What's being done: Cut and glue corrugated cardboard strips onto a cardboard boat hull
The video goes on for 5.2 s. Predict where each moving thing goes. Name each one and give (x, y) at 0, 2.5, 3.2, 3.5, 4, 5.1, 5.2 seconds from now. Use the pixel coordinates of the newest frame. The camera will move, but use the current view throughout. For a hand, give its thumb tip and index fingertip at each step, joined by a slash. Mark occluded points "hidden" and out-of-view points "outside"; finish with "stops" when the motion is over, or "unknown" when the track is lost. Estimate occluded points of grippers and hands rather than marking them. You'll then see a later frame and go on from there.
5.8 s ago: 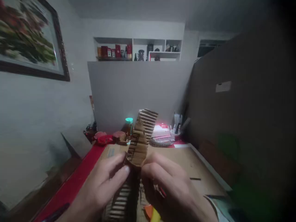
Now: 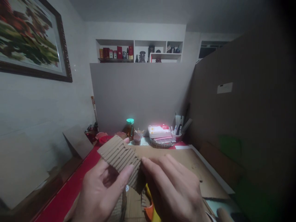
corrugated cardboard strip: (124, 160) (131, 162) (130, 165) (130, 165) (129, 182) (124, 165) (124, 165)
right hand: (148, 171)/(141, 164) (152, 163)/(150, 173) (152, 166)/(145, 169) (151, 169)/(149, 187) (181, 161)/(173, 166) (147, 178)/(139, 178) (146, 179)/(139, 178)

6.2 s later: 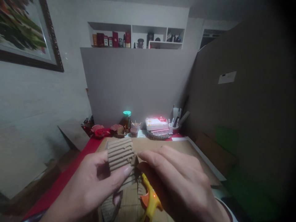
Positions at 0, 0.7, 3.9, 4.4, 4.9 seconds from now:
corrugated cardboard strip: (121, 159) (123, 157) (71, 157) (90, 169) (94, 173)
cardboard boat hull: (109, 208) (109, 208) (109, 208) (111, 183) (104, 190)
right hand: (148, 162)/(141, 164) (145, 167)/(140, 181) (133, 203)/(123, 214) (111, 160)/(111, 158) (113, 164)/(114, 161)

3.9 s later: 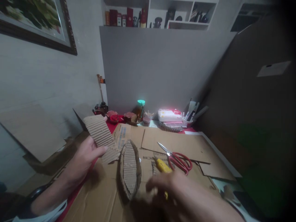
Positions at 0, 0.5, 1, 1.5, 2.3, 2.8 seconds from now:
corrugated cardboard strip: (101, 136) (113, 148) (115, 152) (116, 151) (117, 145) (118, 141)
cardboard boat hull: (129, 170) (133, 168) (127, 176) (126, 183) (129, 178) (129, 184)
left hand: (111, 140)/(114, 128) (118, 149)/(120, 138) (122, 153)/(123, 141) (123, 153)/(123, 144) unknown
right hand: (157, 181)/(150, 187) (128, 143)/(127, 142) (130, 147)/(130, 145) (134, 149)/(133, 148) (146, 147)/(141, 148) (148, 151)/(145, 153)

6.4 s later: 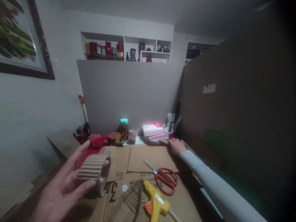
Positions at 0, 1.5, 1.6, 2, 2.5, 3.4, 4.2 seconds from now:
corrugated cardboard strip: (95, 170) (128, 157) (128, 155) (131, 157) (123, 165) (113, 179) (110, 178)
left hand: (95, 171)/(83, 146) (126, 157)/(124, 142) (128, 156)/(129, 141) (132, 163)/(132, 151) (118, 154)/(120, 142) (108, 150)/(111, 137) (94, 145)/(94, 130)
right hand: (169, 147)/(169, 143) (136, 174)/(127, 161) (134, 173)/(129, 157) (135, 171)/(134, 149) (127, 183)/(128, 148) (123, 178)/(116, 206) (121, 194)/(119, 191)

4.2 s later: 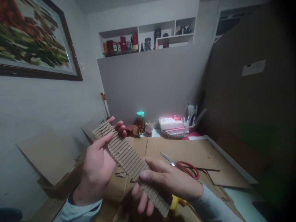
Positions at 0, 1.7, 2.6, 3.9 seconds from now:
corrugated cardboard strip: (129, 162) (143, 164) (152, 173) (145, 180)
red-handled scissors: (182, 167) hidden (198, 184) (207, 199)
left hand: (115, 133)/(114, 119) (152, 159)/(153, 143) (161, 168)/(159, 149) (145, 183)/(156, 167)

